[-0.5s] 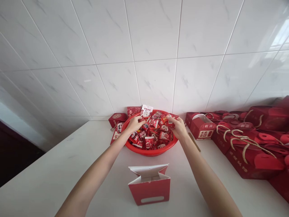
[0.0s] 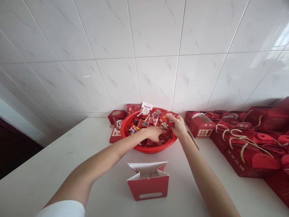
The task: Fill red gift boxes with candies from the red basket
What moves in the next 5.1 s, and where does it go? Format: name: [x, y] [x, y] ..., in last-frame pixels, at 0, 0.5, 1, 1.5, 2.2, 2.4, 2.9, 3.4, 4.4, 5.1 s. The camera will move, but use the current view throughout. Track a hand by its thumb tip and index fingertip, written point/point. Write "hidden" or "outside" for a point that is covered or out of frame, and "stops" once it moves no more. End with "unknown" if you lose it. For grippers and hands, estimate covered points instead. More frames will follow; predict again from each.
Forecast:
bunch of red wrapped candies: [172, 120] [171, 120] [171, 121] [169, 121] [167, 118] [163, 119] [165, 134] [185, 138] [155, 150] [152, 190]
open red gift box with window: [149, 182] [149, 182] [149, 182] [149, 182] [149, 182] [149, 182] [149, 182] [149, 182] [150, 172] [154, 170]
left hand: [160, 144]/[166, 137] [159, 140]/[160, 141] [157, 146]/[165, 148] [163, 135]/[165, 130] [164, 120]/[161, 121] [159, 116]/[152, 122] [149, 131]/[143, 144] [141, 176]/[137, 179] [149, 170]/[154, 154] [153, 170]/[156, 151]
right hand: [165, 114]/[167, 115] [165, 114]/[167, 115] [164, 115]/[165, 115] [165, 114]/[168, 116] [166, 114]/[166, 115] [162, 115]/[161, 114] [153, 139]/[158, 127] [169, 143]/[173, 132] [149, 158]/[142, 157] [154, 141]/[162, 137]

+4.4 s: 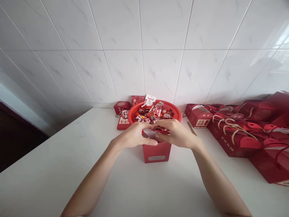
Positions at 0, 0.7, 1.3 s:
bunch of red wrapped candies: [162, 130] [160, 158] [160, 158]
right hand: [157, 134]/[152, 133] [164, 118]/[169, 117] [163, 127]/[161, 128]

